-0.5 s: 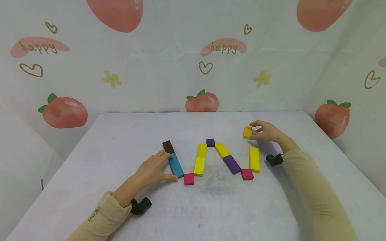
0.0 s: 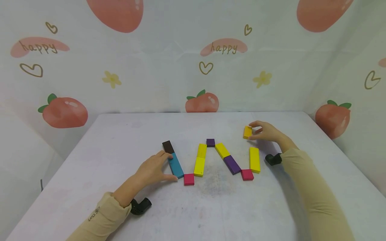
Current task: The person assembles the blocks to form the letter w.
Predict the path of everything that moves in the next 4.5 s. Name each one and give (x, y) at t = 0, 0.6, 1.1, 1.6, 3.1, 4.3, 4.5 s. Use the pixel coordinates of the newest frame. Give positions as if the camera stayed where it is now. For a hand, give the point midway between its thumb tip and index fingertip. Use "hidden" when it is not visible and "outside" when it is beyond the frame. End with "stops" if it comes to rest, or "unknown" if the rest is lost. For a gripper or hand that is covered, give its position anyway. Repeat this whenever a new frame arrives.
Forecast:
small orange-yellow block: (247, 132) (248, 133) (250, 132) (254, 133) (254, 140) stops
right hand: (248, 132) (248, 133) (252, 131) (255, 133) (255, 140) stops

